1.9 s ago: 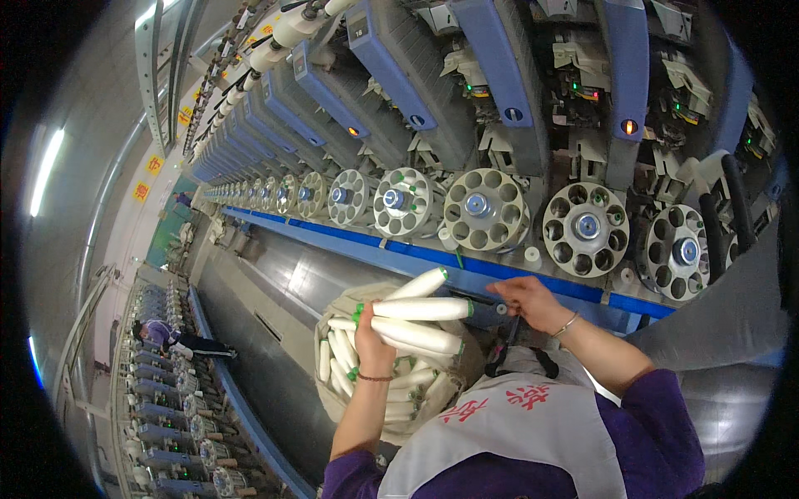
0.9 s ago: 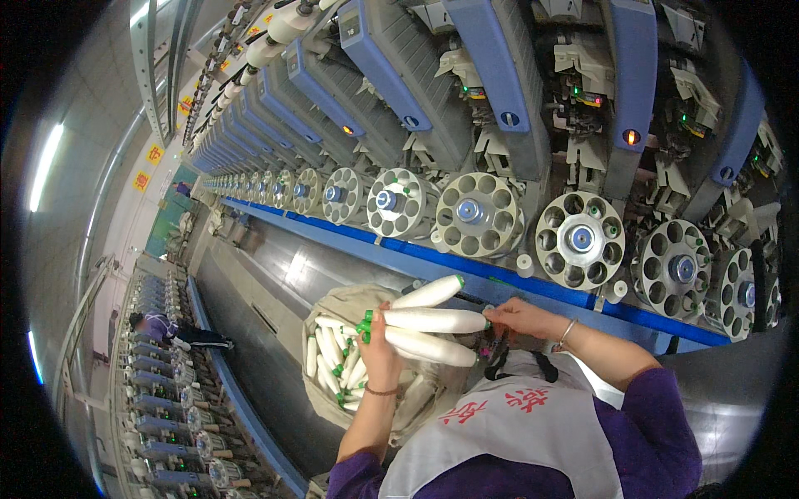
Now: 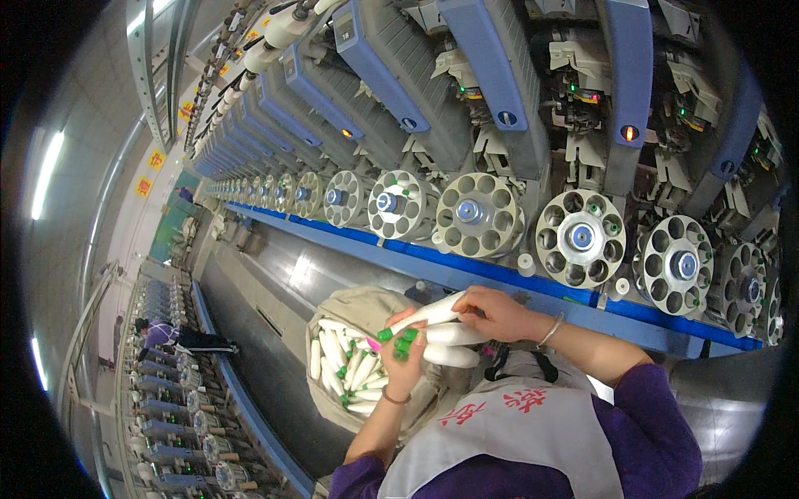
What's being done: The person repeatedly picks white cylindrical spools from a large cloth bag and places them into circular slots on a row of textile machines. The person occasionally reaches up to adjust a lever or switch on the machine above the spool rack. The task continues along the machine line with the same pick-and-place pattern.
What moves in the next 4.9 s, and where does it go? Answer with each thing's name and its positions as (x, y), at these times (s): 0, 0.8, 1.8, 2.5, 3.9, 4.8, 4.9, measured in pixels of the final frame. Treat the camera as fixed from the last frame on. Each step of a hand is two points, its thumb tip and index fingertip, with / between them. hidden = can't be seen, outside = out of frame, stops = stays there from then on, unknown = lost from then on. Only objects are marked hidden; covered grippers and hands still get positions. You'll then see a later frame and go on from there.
bunch of white yarn spools: (437, 329) (540, 276) (597, 273) (534, 268) (545, 242) (587, 265) (580, 267)
left hand: (421, 336)/(422, 325) (541, 280)/(542, 267) (604, 297)/(605, 280) (513, 220)/(522, 229) (541, 227)/(543, 232) (572, 263)/(571, 256) (561, 260)/(558, 255)
right hand: (467, 317)/(462, 310) (595, 225)/(592, 230) (619, 248)/(617, 267) (597, 276)/(595, 292) (552, 258)/(555, 259) (629, 272)/(628, 277) (614, 281)/(612, 280)

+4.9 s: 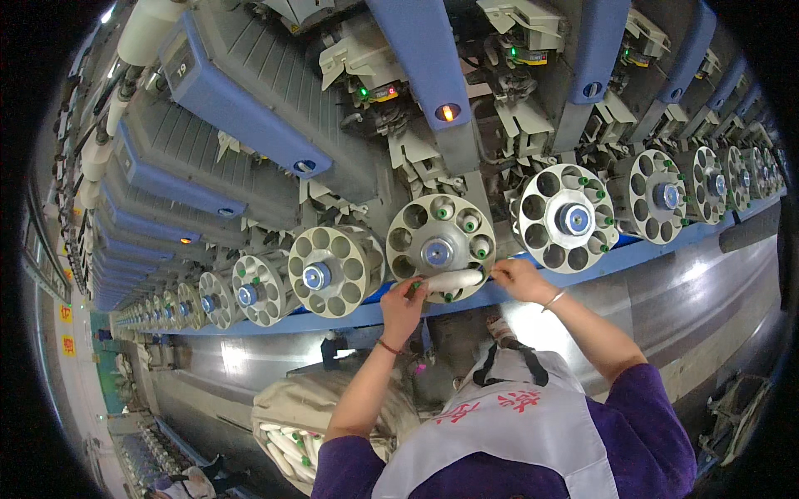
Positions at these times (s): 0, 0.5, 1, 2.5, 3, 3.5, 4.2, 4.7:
bunch of white yarn spools: (451, 282) (445, 293) (451, 290) (447, 284) (388, 291) (393, 307) (387, 316) (392, 314)
left hand: (426, 287)/(422, 281) (432, 304)/(429, 296) (441, 300)/(437, 292) (452, 290)/(442, 266) (388, 299)/(385, 274) (375, 302)/(374, 292) (363, 305)/(376, 302) (366, 304)/(380, 302)
right hand: (497, 275)/(496, 273) (467, 289)/(457, 276) (473, 290)/(462, 282) (454, 287)/(460, 277) (469, 266)/(478, 284) (455, 282)/(444, 284) (472, 293)/(478, 302) (476, 282)/(474, 294)

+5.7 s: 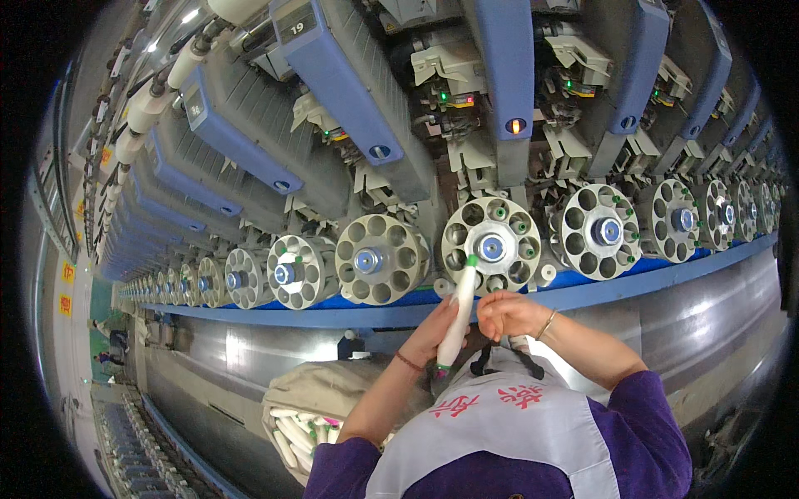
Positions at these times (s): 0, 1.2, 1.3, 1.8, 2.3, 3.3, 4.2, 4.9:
brown cardboard cone: hidden hidden hidden hidden (383, 50) (434, 163) outside outside
left hand: (456, 301)/(465, 295) (486, 246)/(489, 226) (457, 221)/(456, 198) (401, 213)/(376, 191) (413, 141)/(355, 100) (434, 172)/(422, 144) outside outside
right hand: (484, 310)/(481, 319) outside outside unknown

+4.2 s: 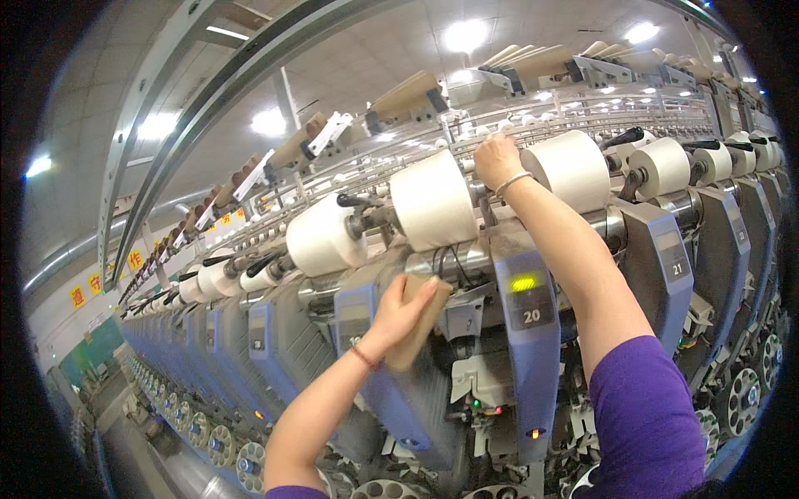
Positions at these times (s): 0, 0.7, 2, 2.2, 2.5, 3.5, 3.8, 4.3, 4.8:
brown cardboard cone: (418, 322) (447, 230) hidden hidden hidden hidden hidden hidden hidden
black-handled cradle lever: (491, 168) (490, 205) hidden hidden hidden hidden hidden hidden hidden
left hand: (433, 284)/(415, 277) (489, 229)/(470, 205) unknown
right hand: (489, 158)/(495, 155) (516, 253)/(503, 229) unknown

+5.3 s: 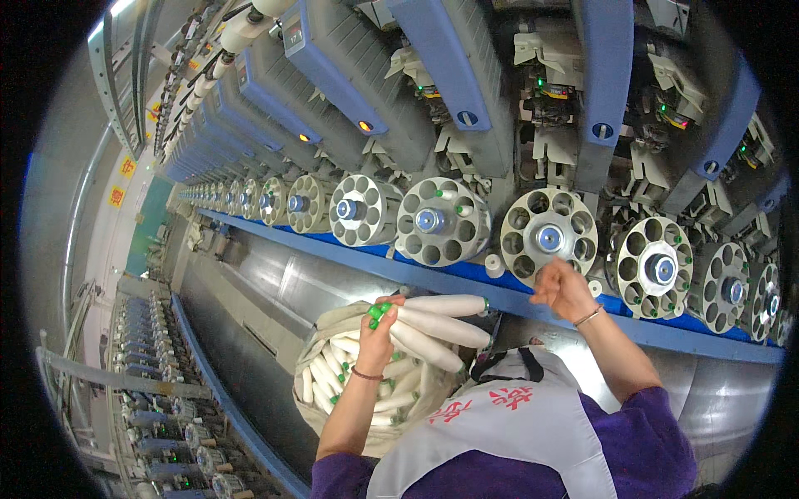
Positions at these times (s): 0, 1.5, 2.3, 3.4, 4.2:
bunch of white yarn spools: (431, 327) (565, 235) (539, 261) (563, 197) hidden
left hand: (394, 310)/(401, 302) (570, 225)/(565, 221) (543, 236)/(549, 237) (564, 179)/(565, 177) (491, 287)/(490, 280)
right hand: (553, 257)/(536, 280) (590, 226)/(596, 232) (550, 249)/(547, 243) (583, 203)/(577, 203) (561, 262)/(563, 265)

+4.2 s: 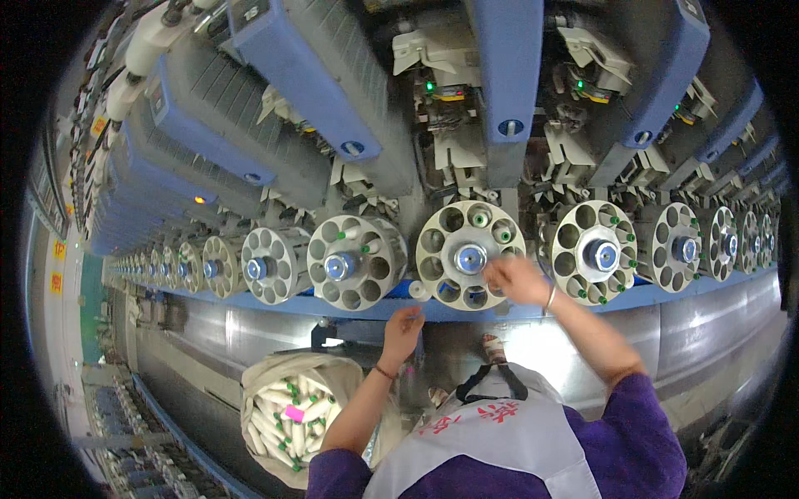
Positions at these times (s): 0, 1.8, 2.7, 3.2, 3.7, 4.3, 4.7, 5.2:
bunch of white yarn spools: hidden (326, 397) (238, 360) (237, 343) (240, 342) (233, 358) (233, 356) (280, 328)
left hand: (420, 318)/(417, 310) (271, 426)/(276, 418) (206, 351)/(213, 344) (213, 333)/(221, 328) (212, 338)/(220, 328) (208, 351)/(215, 344) (225, 360)/(225, 350) (278, 313)/(279, 306)
right hand: (489, 277)/(492, 279) (315, 408)/(326, 393) (301, 301)/(304, 301) (258, 336)/(255, 327) (263, 334)/(265, 344) (261, 333)/(276, 336) (247, 333)/(258, 340) (280, 321)/(286, 322)

